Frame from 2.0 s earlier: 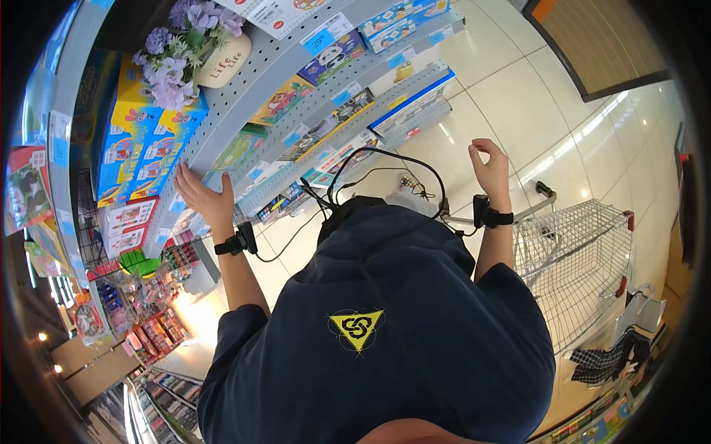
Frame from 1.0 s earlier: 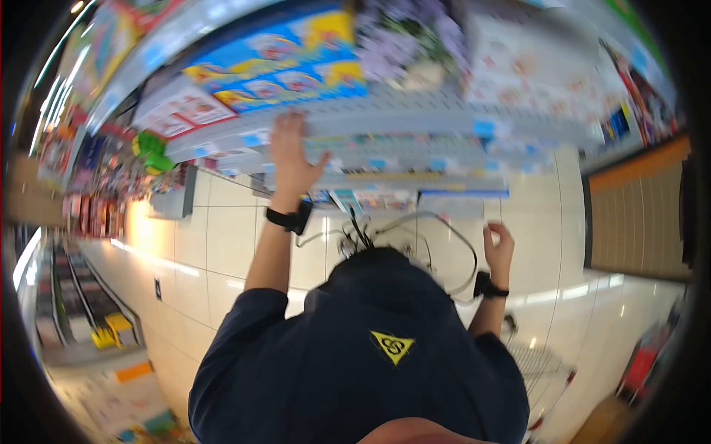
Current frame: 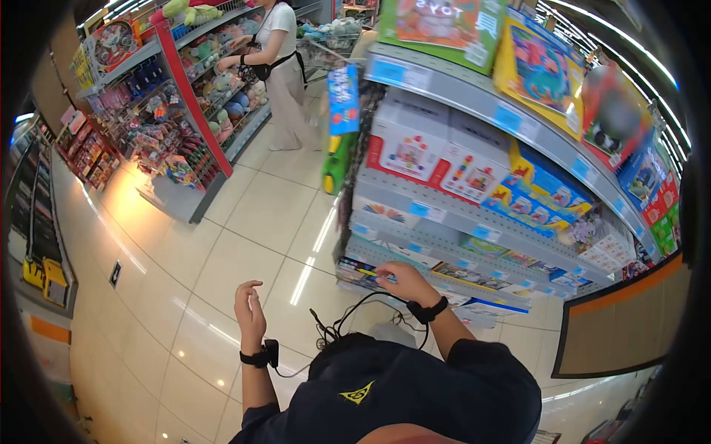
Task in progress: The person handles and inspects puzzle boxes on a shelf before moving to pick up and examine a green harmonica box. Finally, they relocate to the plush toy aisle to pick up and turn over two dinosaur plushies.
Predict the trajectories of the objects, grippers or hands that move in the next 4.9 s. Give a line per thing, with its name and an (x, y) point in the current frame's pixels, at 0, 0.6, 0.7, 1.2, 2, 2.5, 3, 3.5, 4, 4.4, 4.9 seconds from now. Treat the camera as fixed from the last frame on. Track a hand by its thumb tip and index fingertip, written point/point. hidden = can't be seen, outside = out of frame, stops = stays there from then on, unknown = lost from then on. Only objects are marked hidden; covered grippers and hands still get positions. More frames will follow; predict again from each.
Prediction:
left hand: (255, 292)/(258, 292) (190, 193)/(187, 195) (183, 176)/(181, 178) (217, 110)/(216, 111) (334, 47)/(333, 48) (369, 24)/(369, 25) (387, 18)/(386, 19) (366, 15)/(365, 15) (364, 11)/(363, 12) (364, 10)/(363, 11) (353, 22)/(353, 23)
right hand: (381, 279)/(381, 270) (235, 183)/(236, 180) (228, 160)/(230, 158) (285, 107)/(289, 107) (370, 58)/(373, 58) (395, 36)/(397, 36) (413, 29)/(413, 30) (398, 17)/(398, 18) (386, 12)/(386, 12) (381, 11)/(380, 11) (364, 13)/(363, 14)

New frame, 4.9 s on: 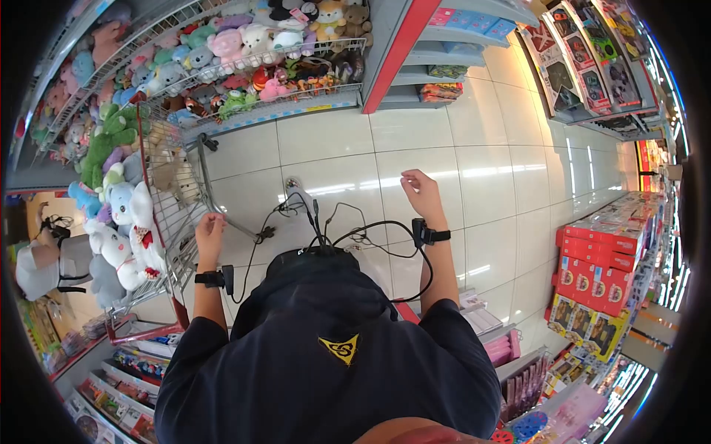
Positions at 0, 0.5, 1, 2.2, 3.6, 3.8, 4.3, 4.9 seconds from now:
green and orange dinosaur plush: hidden hidden (324, 75) (295, 84) (297, 90) (296, 89) (315, 73) (276, 91)
left hand: (220, 215)/(221, 216) (224, 83)/(224, 81) (275, 85)/(274, 81) (291, 91)/(282, 80) (290, 93)/(285, 84) (292, 94)/(286, 82) (290, 95)/(287, 91) (276, 93)/(273, 90)
right hand: (404, 179)/(405, 174) (346, 93)/(348, 95) (327, 76)/(331, 72) (301, 88)/(299, 82) (304, 88)/(304, 85) (302, 92)/(300, 91) (317, 72)/(315, 76) (300, 74)/(304, 78)

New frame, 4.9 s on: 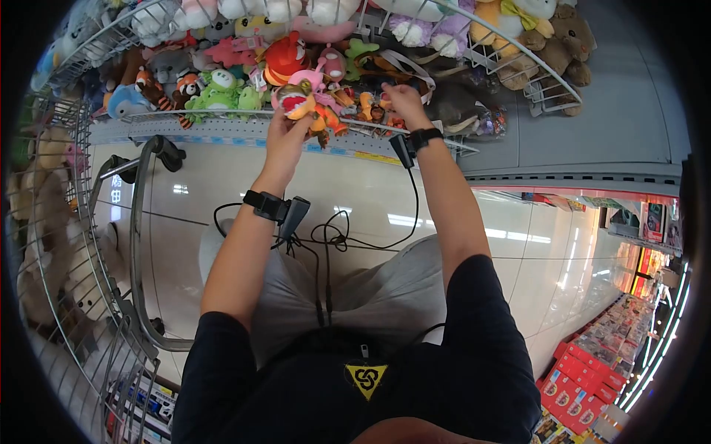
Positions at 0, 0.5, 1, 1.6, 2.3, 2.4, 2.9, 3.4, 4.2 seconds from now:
green and orange dinosaur plush: (312, 110) (312, 116) (315, 113) (317, 118) (329, 112) (329, 112) (328, 115) (323, 116) (328, 119)
brown and orange dinosaur plush: hidden hidden hidden (410, 65) (389, 103) (389, 109) (393, 112) (385, 106) (387, 118)
left hand: (312, 117)/(306, 105) (313, 125)/(305, 108) (316, 122)/(307, 106) (316, 126)/(308, 110) (321, 114)/(326, 101) (320, 112)/(332, 99) (310, 113)/(333, 101) stops
right hand: (378, 85)/(381, 96) (372, 109)/(377, 106) (389, 100)/(389, 92) (422, 73)/(419, 66) (401, 120)/(387, 93) (401, 124)/(387, 99) (409, 115)/(388, 99) (390, 114)/(392, 89) (389, 132)/(402, 123)

